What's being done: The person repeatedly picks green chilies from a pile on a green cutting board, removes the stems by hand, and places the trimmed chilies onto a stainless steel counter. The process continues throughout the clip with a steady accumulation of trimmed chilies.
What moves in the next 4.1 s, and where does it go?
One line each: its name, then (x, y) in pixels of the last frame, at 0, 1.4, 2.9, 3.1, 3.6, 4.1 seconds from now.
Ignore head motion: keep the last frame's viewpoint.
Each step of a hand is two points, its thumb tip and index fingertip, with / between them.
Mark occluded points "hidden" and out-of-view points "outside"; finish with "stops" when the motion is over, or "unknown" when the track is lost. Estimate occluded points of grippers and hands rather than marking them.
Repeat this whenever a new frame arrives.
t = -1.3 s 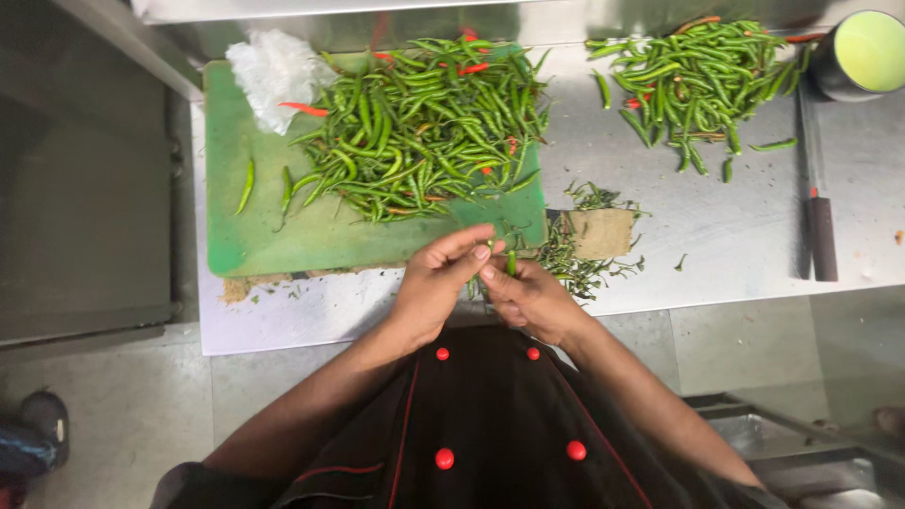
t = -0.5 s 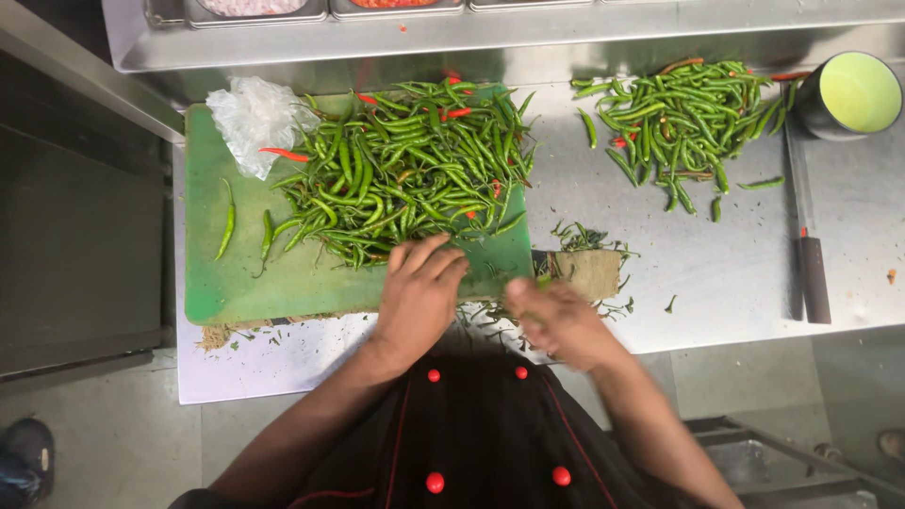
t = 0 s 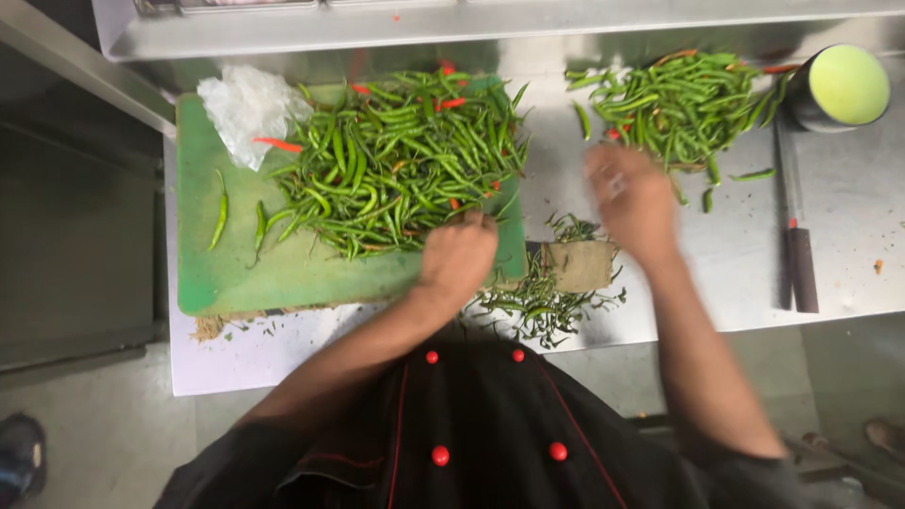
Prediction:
handful of green chilies: hidden (511, 238) (508, 335) (498, 338) (436, 321) (433, 327)
left hand: (478, 237)/(479, 229) (454, 228)/(471, 203) (359, 377)/(350, 381) (294, 417)/(284, 429) (271, 264)/(265, 266) (406, 334)/(409, 321)
right hand: (598, 172)/(592, 158) (510, 241)/(513, 236) (490, 307)/(492, 329) (476, 314)/(461, 315) (412, 302)/(404, 308) (412, 303)/(410, 298)

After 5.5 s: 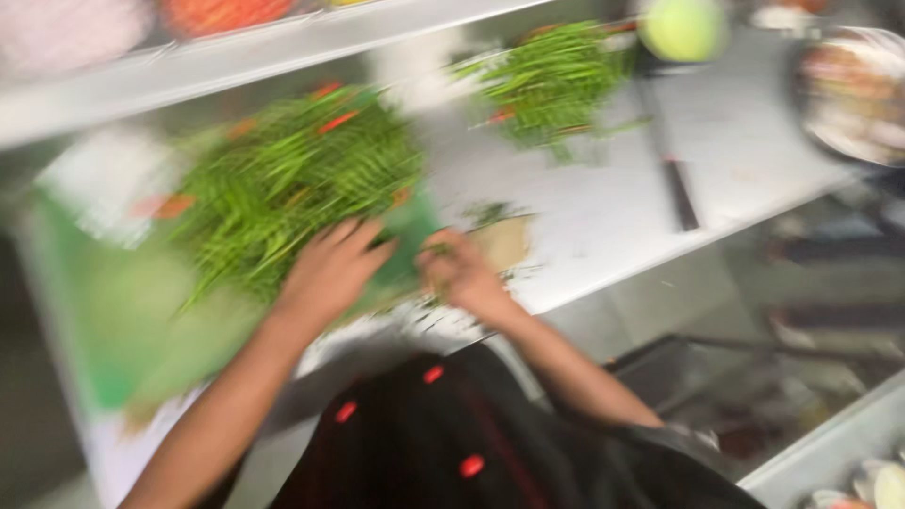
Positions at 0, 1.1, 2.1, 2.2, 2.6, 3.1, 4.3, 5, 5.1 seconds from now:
bunch of green chilies with one red chili: hidden hidden hidden hidden hidden hidden (483, 274) (434, 353) (424, 358)
left hand: (368, 268)/(394, 241) (348, 270)/(338, 264) (382, 275)/(379, 264) (370, 268)/(365, 249) (396, 279)/(393, 255) (397, 295)/(396, 274) (399, 262)/(401, 260) (412, 347)/(397, 358) (408, 355)/(393, 360)
right hand: (427, 263)/(422, 247) (526, 170)/(521, 137) (438, 273)/(435, 259) (450, 268)/(436, 242) (426, 269)/(423, 247) (424, 280)/(422, 269) (472, 273)/(474, 265) (424, 367)/(439, 355) (430, 369)/(438, 357)

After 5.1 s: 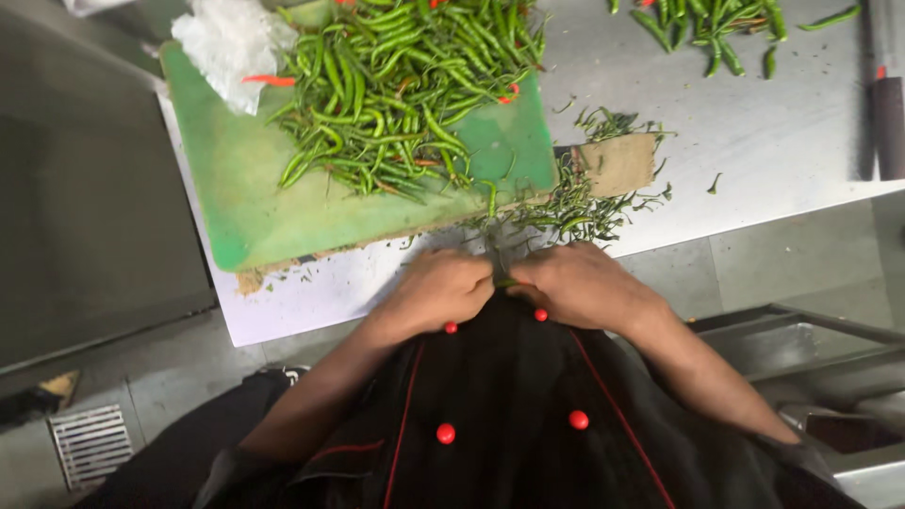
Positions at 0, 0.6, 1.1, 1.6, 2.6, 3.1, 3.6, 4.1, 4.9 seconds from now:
bunch of green chilies with one red chili: (506, 283) (528, 241) (552, 221) (530, 212) (519, 242) (551, 211) (525, 223) (588, 191) (539, 225)
left hand: (489, 277)/(473, 279) (508, 271)/(502, 264) (445, 179)/(439, 179) (488, 241)/(494, 229) (492, 212)/(490, 212) (420, 158)/(416, 153) (529, 279)/(520, 269) (484, 181)/(484, 174) (513, 221)/(516, 219)
right hand: (512, 296)/(521, 285) (514, 229)/(515, 226) (540, 188)/(529, 207) (520, 195)/(504, 204) (506, 219)/(501, 243) (528, 191)/(524, 199) (510, 215)/(501, 221) (558, 184)/(555, 192) (518, 221)/(518, 226)

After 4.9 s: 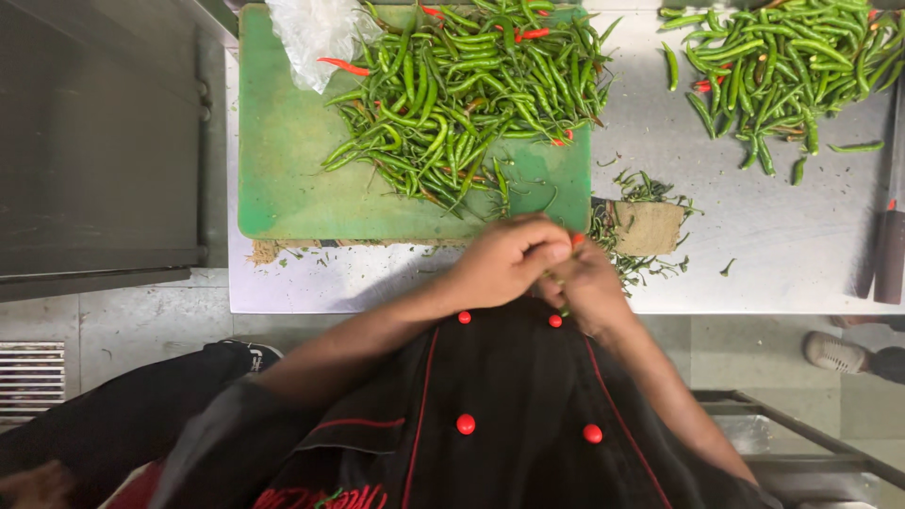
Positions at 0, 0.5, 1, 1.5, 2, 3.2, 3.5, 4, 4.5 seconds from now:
bunch of green chilies with one red chili: (570, 257) (763, 58) stops
bundle of green chilies: hidden hidden hidden hidden hidden (485, 196) (488, 209) (376, 215) (471, 239)
left hand: (557, 250)/(560, 248) (341, 146)/(347, 144) (169, 124)/(208, 135) (121, 128)/(131, 130) (431, 212)/(435, 189) (471, 194)/(481, 168) (473, 213)/(481, 188) (397, 217)/(392, 213) (460, 253)/(467, 225)

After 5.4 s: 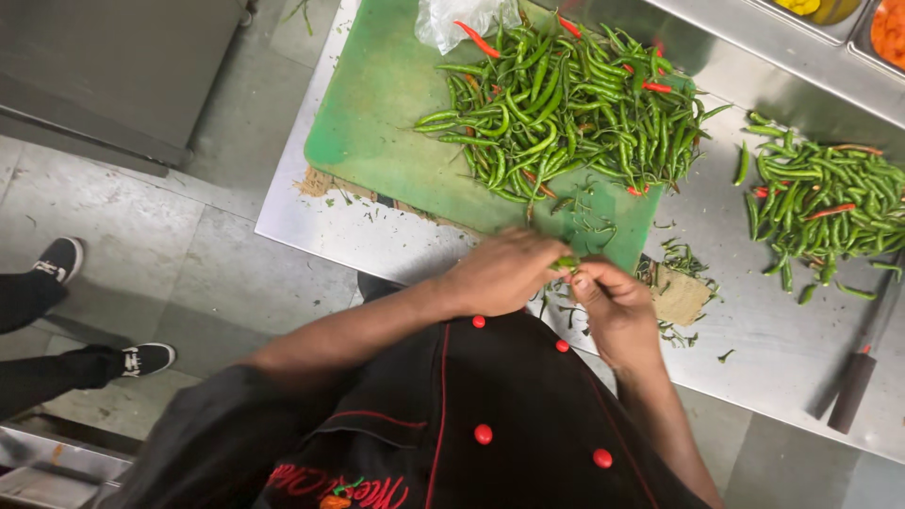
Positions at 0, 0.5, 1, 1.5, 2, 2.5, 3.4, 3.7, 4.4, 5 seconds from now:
bundle of green chilies: (563, 264) (482, 239) (528, 273) (454, 241) (536, 275) (557, 291) (571, 260) (555, 235) (582, 247) (589, 277)
left hand: (557, 271)/(567, 252) (498, 248)/(493, 233) (523, 284)/(520, 259) (480, 250)/(475, 242) (532, 287)/(539, 266) (583, 309)/(574, 311) (591, 246)/(589, 246) (566, 230)/(574, 233) (600, 265)/(603, 259) (595, 292)/(595, 263)
right hand: (575, 274)/(567, 270) (531, 209)/(549, 207) (552, 264)/(546, 262) (520, 213)/(530, 207) (565, 270)/(557, 277) (608, 259)/(621, 249) (626, 262)/(613, 259) (604, 236)/(602, 235) (623, 261)/(635, 259) (628, 274)/(626, 275)

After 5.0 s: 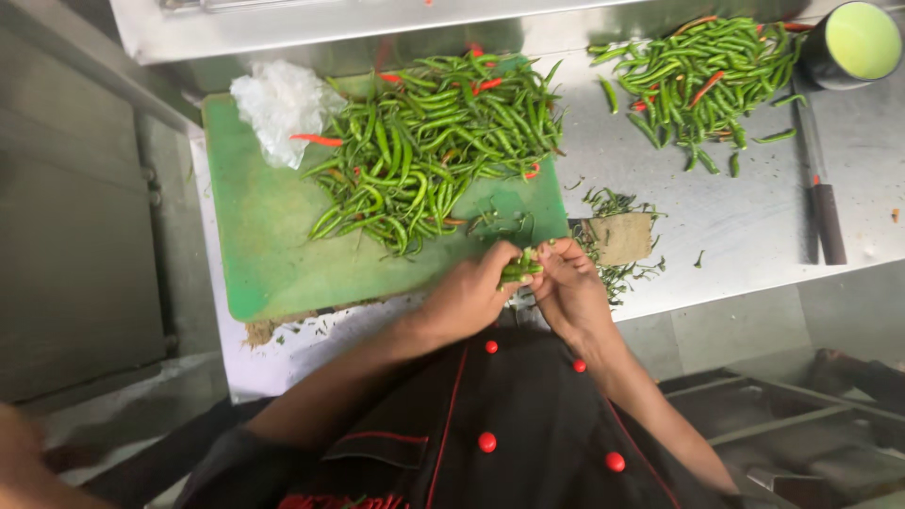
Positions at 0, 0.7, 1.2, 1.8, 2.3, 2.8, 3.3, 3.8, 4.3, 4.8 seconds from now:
bundle of green chilies: (520, 267) (651, 77) hidden hidden hidden hidden hidden hidden hidden hidden
small red chili: hidden hidden hidden (532, 136) (543, 153) (567, 300) (547, 284) (559, 282) (548, 293) (559, 298)
slim green chili: hidden hidden hidden hidden hidden (585, 187) (585, 187) (575, 283) hidden hidden
curved green chili: hidden hidden hidden hidden hidden (546, 191) (546, 191) (546, 191) (559, 209) (587, 297)
left hand: (530, 280)/(518, 255) (653, 79)/(655, 50) (212, 62)/(208, 59) (179, 140)/(183, 116) (528, 266)/(527, 239) (556, 306)/(547, 299) (543, 280)/(548, 267) (558, 301)/(551, 295) (554, 287)/(565, 266) (570, 313)/(560, 326)
right hand: (552, 245)/(551, 247) (533, 270)/(533, 257) (501, 107)/(516, 72) (532, 213)/(526, 195) (558, 158)/(564, 156) (570, 299)/(565, 300) (599, 211)/(603, 204) (572, 277)/(568, 265) (575, 213)/(581, 208) (619, 234)/(605, 252)

